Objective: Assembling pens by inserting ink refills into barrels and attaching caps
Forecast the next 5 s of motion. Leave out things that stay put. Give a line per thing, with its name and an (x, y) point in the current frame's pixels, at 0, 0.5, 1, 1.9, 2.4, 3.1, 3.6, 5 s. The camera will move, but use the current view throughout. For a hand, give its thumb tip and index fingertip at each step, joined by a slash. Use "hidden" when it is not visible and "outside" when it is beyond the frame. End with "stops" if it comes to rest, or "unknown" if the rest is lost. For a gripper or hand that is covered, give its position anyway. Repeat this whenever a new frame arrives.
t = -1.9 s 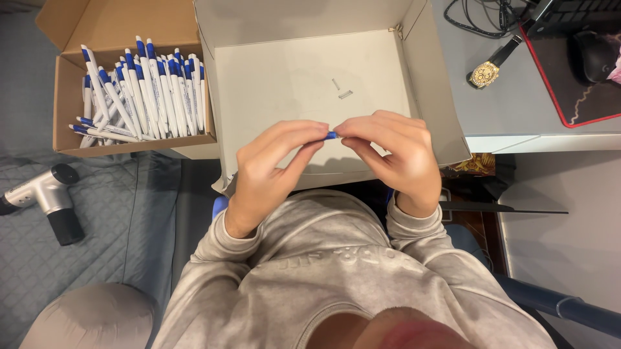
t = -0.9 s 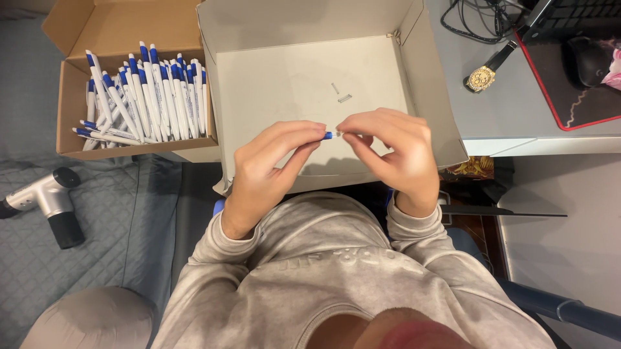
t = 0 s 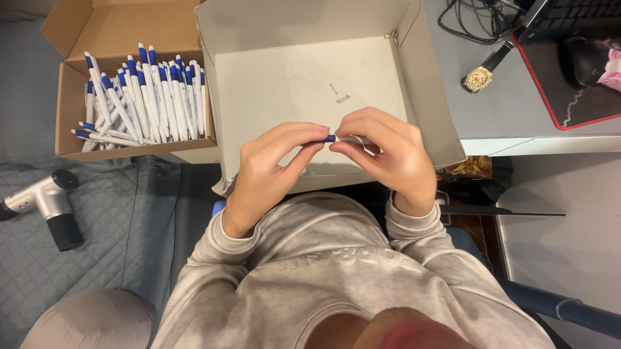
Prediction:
white pen barrel: (359, 142) (358, 144) (358, 144) (356, 145) (350, 127) stops
blue pen cap: (325, 140) (320, 143) (318, 145) (315, 148) (294, 133) (297, 138) (299, 137) (302, 141)
left hand: (320, 140)/(329, 135) (322, 145)/(326, 138) (322, 146)/(329, 140) (326, 147)/(331, 145) (307, 136)/(304, 127) (316, 141)/(312, 130) (316, 141)/(315, 127) (317, 142)/(326, 129)
right hand: (334, 137)/(333, 139) (330, 139)/(332, 139) (330, 139)/(338, 138) (337, 140)/(336, 136) (371, 129)/(368, 122) (377, 124)/(368, 125) (380, 123)/(375, 138) (378, 132)/(378, 112)

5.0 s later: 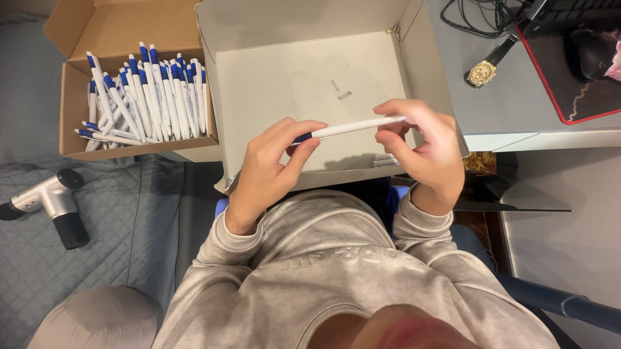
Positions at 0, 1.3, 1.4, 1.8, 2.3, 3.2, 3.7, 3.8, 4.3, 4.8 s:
left hand: (318, 139)/(327, 125) (323, 143)/(331, 129) (323, 143)/(331, 129) (320, 140)/(321, 119) (314, 135)/(314, 118) (313, 136)/(315, 125) (315, 138)/(316, 128) (315, 139)/(316, 129) (315, 138)/(308, 121) (309, 136)/(314, 129)
right hand: (380, 128)/(379, 108) (387, 123)/(392, 156) (387, 123)/(395, 160) (382, 123)/(381, 142) (381, 128)/(378, 124) (380, 126)/(379, 124) (384, 126)/(386, 146) (385, 126)/(389, 149) (389, 125)/(392, 148) (381, 128)/(379, 125)

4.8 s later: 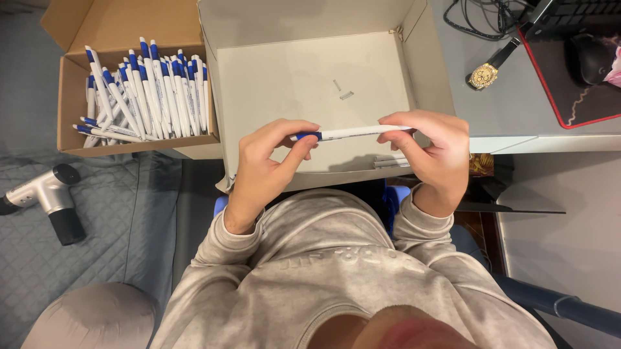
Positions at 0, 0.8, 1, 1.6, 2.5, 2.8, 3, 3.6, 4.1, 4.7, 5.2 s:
white pen barrel: (361, 131) (360, 130) (360, 131) (361, 130) (358, 130) (357, 132) (357, 135) (362, 128) (360, 128) (360, 131) (305, 139)
blue pen cap: (309, 136) (315, 134) (309, 138) (312, 133) (308, 136) (307, 139) (306, 141) (312, 135) (310, 135) (310, 134) (253, 136)
left hand: (312, 136)/(318, 128) (315, 137)/(318, 131) (317, 138)/(319, 133) (323, 142)/(312, 116) (314, 137)/(315, 124) (315, 139)/(319, 128) (316, 139)/(322, 130) (314, 140)/(314, 121) (311, 136)/(313, 120) (310, 135)/(318, 120) (268, 136)/(256, 123)
right hand: (385, 129)/(383, 126) (383, 129)/(382, 127) (382, 126)/(381, 132) (389, 125)/(385, 134) (380, 125)/(379, 126) (383, 124)/(380, 134) (386, 123)/(383, 143) (386, 122)/(381, 125) (381, 125)/(379, 119) (383, 128)/(380, 125) (402, 132)/(404, 108)

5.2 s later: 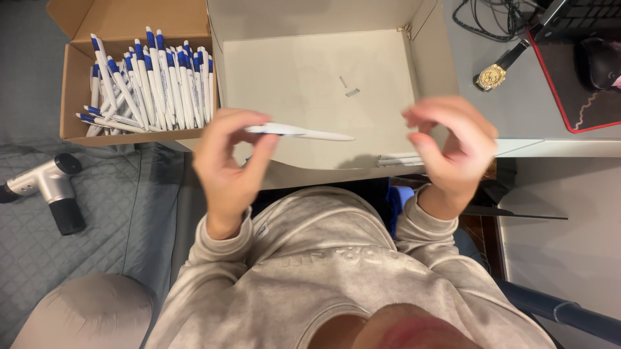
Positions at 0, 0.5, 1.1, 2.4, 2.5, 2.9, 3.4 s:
white pen barrel: (312, 135) (121, 109) (129, 95) hidden hidden hidden hidden
blue pen cap: (260, 130) (75, 52) (115, 46) (103, 13) (99, 11) (87, 8) hidden
left hand: (275, 130)/(263, 117) (72, 53)/(60, 39) (114, 47)/(121, 42) (103, 22)/outside (97, 21)/outside (89, 13)/(96, 13) (84, 15)/(128, 34)
right hand: (410, 130)/(413, 107) (495, 193)/(457, 175) (451, 124)/(409, 117) (429, 117)/(400, 117) (428, 117)/(399, 118) (420, 119)/(398, 120) (411, 125)/(398, 119)

